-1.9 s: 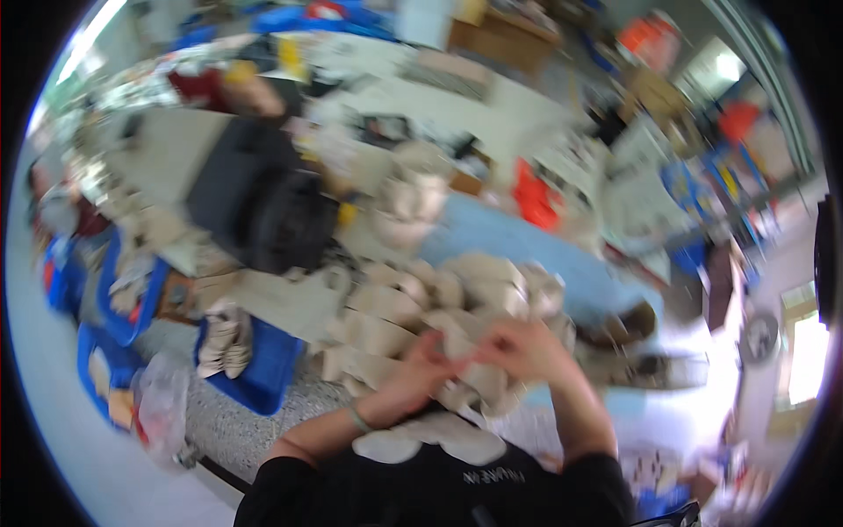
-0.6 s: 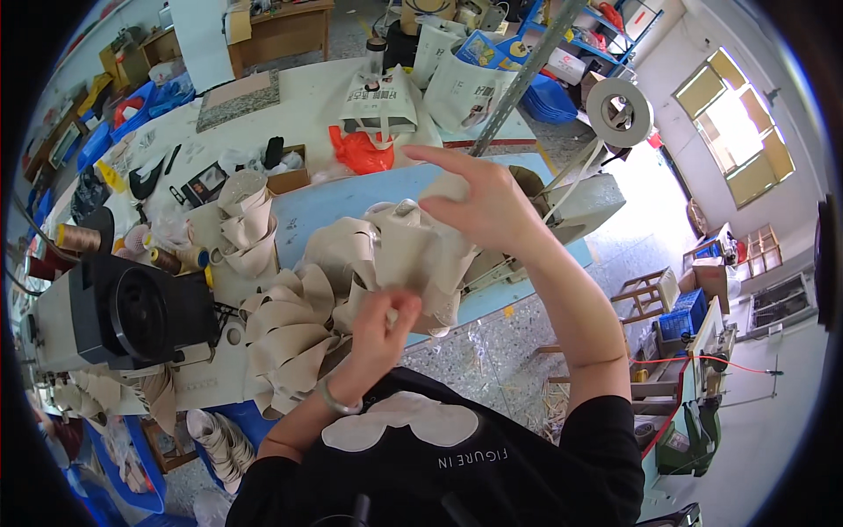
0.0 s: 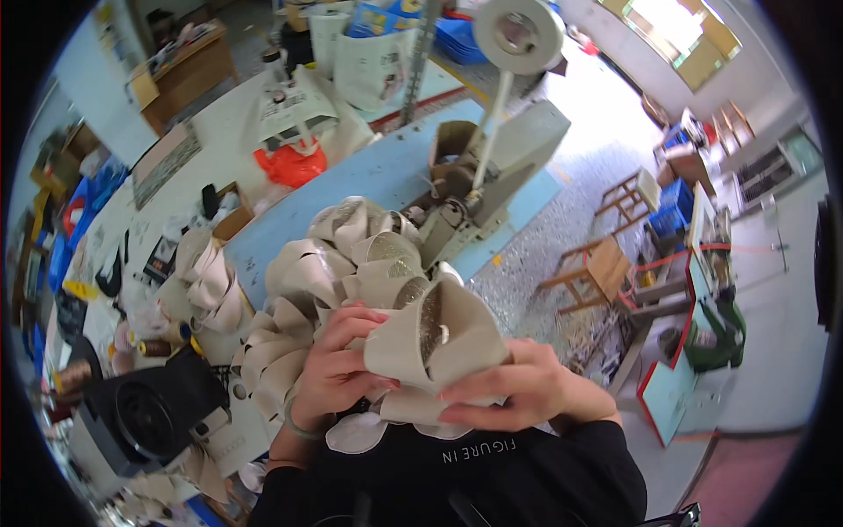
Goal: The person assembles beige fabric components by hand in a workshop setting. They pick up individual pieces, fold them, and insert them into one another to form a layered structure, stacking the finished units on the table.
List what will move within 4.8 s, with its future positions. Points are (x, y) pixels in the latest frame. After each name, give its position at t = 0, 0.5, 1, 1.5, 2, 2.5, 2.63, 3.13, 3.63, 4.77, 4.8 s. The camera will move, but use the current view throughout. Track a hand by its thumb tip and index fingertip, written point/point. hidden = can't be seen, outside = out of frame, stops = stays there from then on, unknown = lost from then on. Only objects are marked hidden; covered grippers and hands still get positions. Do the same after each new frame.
chain of linked beige fabric pieces: (336, 296) (378, 285) (369, 291) (359, 289) (353, 284) (347, 281) (346, 281) (344, 293) (342, 294) (311, 310) (305, 309)
nested stack of beige fabric pieces: (454, 340) (524, 334) (519, 344) (497, 319) (494, 306) (479, 312) (492, 315) (445, 289) (430, 287) (398, 284) (380, 265)
left hand: (396, 369)/(395, 351) (484, 343)/(478, 333) (475, 330)/(470, 323) (459, 302)/(451, 291) (456, 294)/(449, 290) (420, 283)/(411, 278) (422, 281)/(414, 277) (405, 271)/(395, 258) (404, 276)/(398, 267) (371, 269)/(366, 255) (364, 265)/(360, 252)
right hand: (458, 404)/(456, 382) (515, 341)/(514, 328) (526, 331)/(524, 326) (476, 323)/(482, 313) (462, 311)/(465, 302) (483, 295)/(483, 292) (464, 297)/(467, 293) (418, 290)/(426, 281) (398, 283)/(405, 276) (392, 333)/(395, 296) (372, 318)/(375, 280)

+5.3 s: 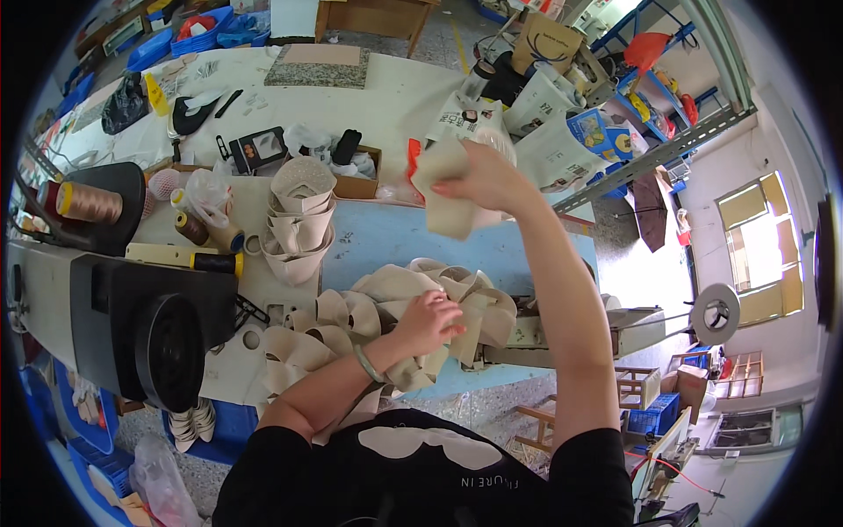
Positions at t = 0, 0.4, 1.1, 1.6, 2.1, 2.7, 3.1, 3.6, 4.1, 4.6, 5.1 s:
chain of linked beige fabric pieces: (382, 316) (406, 315) (407, 351) (409, 343) (406, 342) (408, 339) (407, 341) (405, 341) (396, 348) stops
nested stack of beige fabric pieces: (450, 187) (363, 209) (377, 215) stops
nested stack of beige fabric pieces: hidden hidden (503, 286) (487, 250) (461, 264) (514, 267) (467, 258) (525, 244) (477, 264) (516, 263) (458, 271)
left hand: (462, 331)/(459, 313) (452, 342)/(456, 324) (472, 298)/(473, 283) (449, 274)/(453, 283) (443, 271)/(438, 272) (446, 269)/(440, 271) (435, 259)/(438, 264) (419, 266)/(425, 265) (429, 279)/(420, 274) (431, 282)/(427, 275) (416, 279)/(415, 273)
right hand: (437, 189)/(444, 162) (342, 251)/(345, 224) (482, 295)/(494, 286) (509, 247)/(508, 251) (448, 292)/(466, 270) (512, 241)/(517, 244) (445, 272)/(473, 268) (508, 233)/(513, 245) (438, 278)/(471, 273) (502, 242)/(511, 244) (454, 265)/(464, 268)

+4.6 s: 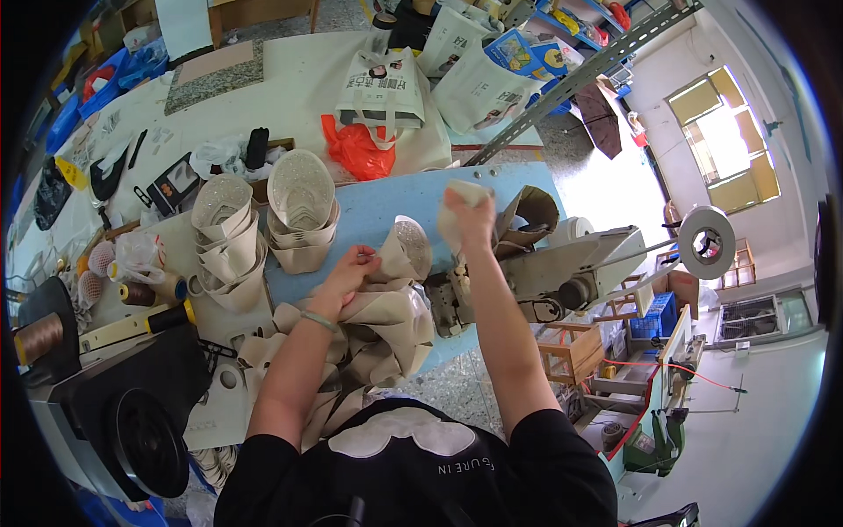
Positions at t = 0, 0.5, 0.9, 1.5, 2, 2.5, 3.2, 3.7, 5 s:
chain of linked beige fabric pieces: (366, 340) (366, 340) (369, 342) (380, 335) (372, 345) (359, 351) (339, 361) (352, 378) (457, 419)
nested stack of beige fabric pieces: (464, 215) (406, 242) (391, 237) (415, 211) (462, 199) (410, 236) (425, 177) (395, 210) (395, 210)
nested stack of beige fabric pieces: hidden hidden hidden hidden hidden hidden hidden (399, 301) (555, 451)
left hand: (381, 260)/(375, 253) (365, 262)/(363, 255) (364, 266)/(363, 258) (374, 252)/(379, 246) (377, 299)/(395, 297) (348, 278)/(333, 266) (385, 353)/(387, 333) (399, 339)/(407, 323) (529, 434)/(526, 433)
right hand: (444, 197)/(455, 195) (399, 235)/(412, 234) (388, 250)/(391, 243) (404, 247)/(423, 201) (426, 192)/(451, 177) (383, 272)/(413, 230) (387, 207)/(419, 178) (411, 355)/(411, 283) (567, 442)/(573, 436)

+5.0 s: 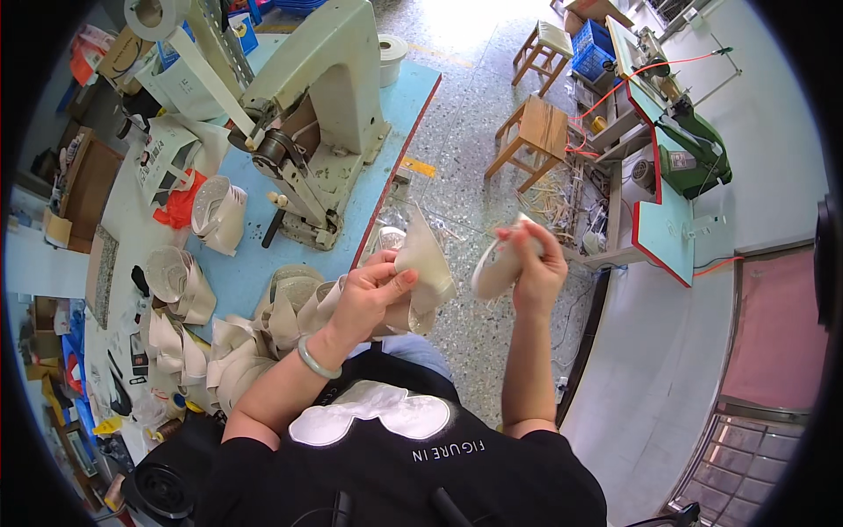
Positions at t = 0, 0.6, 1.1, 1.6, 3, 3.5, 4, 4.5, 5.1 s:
chain of linked beige fabric pieces: (290, 329) (294, 321) (278, 316) (284, 309) (274, 322) (277, 320) (274, 322) (263, 330) (258, 336)
nested stack of beige fabric pieces: (503, 258) (444, 244) (405, 258) (411, 259) (390, 268) (424, 256) (385, 257) (359, 262) (361, 260)
left hand: (414, 275)/(421, 274) (402, 268)/(411, 274) (390, 250)/(392, 254) (363, 337)/(355, 328) (342, 283)/(345, 282) (355, 278)/(362, 283) (347, 291)/(343, 286) (327, 275)/(327, 277) (323, 282)/(324, 288)
right hand: (506, 238)/(513, 223) (437, 264)/(445, 256) (408, 284)/(406, 263) (408, 277)/(405, 259) (372, 295)/(383, 266) (397, 279)/(403, 261) (377, 274)/(384, 260) (344, 293)/(353, 271) (329, 292)/(337, 275)

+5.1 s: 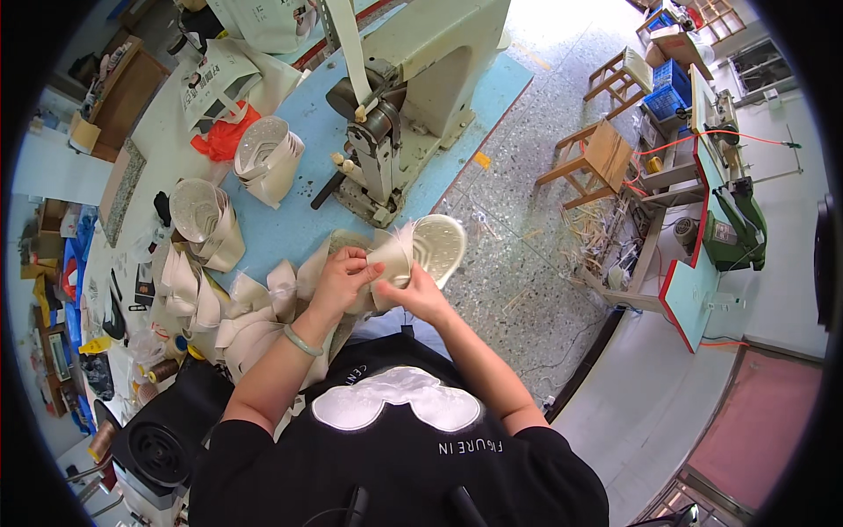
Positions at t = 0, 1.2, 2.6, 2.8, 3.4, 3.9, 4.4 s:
chain of linked beige fabric pieces: (290, 306) (299, 332) (253, 332) (254, 336) (279, 335) (283, 345) (280, 347)
nested stack of beige fabric pieces: (421, 256) (402, 258) (256, 131) stops
nested stack of beige fabric pieces: hidden hidden hidden hidden hidden (329, 259) (296, 264)
left hand: (376, 267)/(372, 271) (347, 276)/(334, 278) (271, 268)/(286, 263) (273, 259)/(290, 259) (284, 240)/(298, 244) (302, 272)/(306, 276) (274, 265)/(271, 258)
right hand: (379, 280)/(388, 261) (372, 275)/(382, 257) (260, 184)/(267, 152) (255, 205)/(265, 179) (379, 304)/(380, 284) (321, 263)/(325, 247) (283, 289)/(291, 254)

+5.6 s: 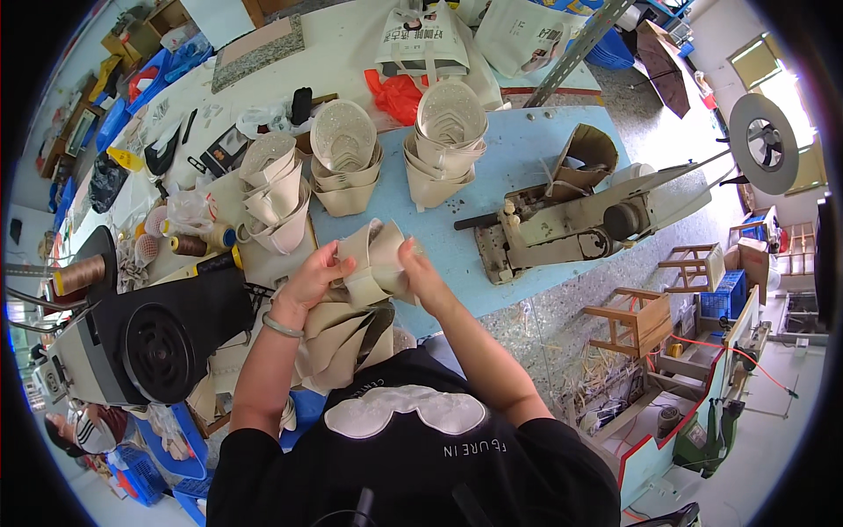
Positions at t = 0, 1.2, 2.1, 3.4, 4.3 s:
chain of linked beige fabric pieces: (345, 323) (345, 312) (351, 295) (373, 302) (367, 294)
nested stack of beige fabric pieces: (387, 261) (402, 201) (466, 177) (463, 209) (442, 207)
left hand: (352, 258)/(359, 247) (357, 239)/(353, 223) (351, 282)/(334, 246) (404, 256)/(399, 246) (384, 254)/(379, 248)
right hand: (391, 248)/(382, 248) (378, 238)/(397, 203) (452, 218)/(460, 167) (451, 209)/(473, 187) (428, 209)/(445, 182)

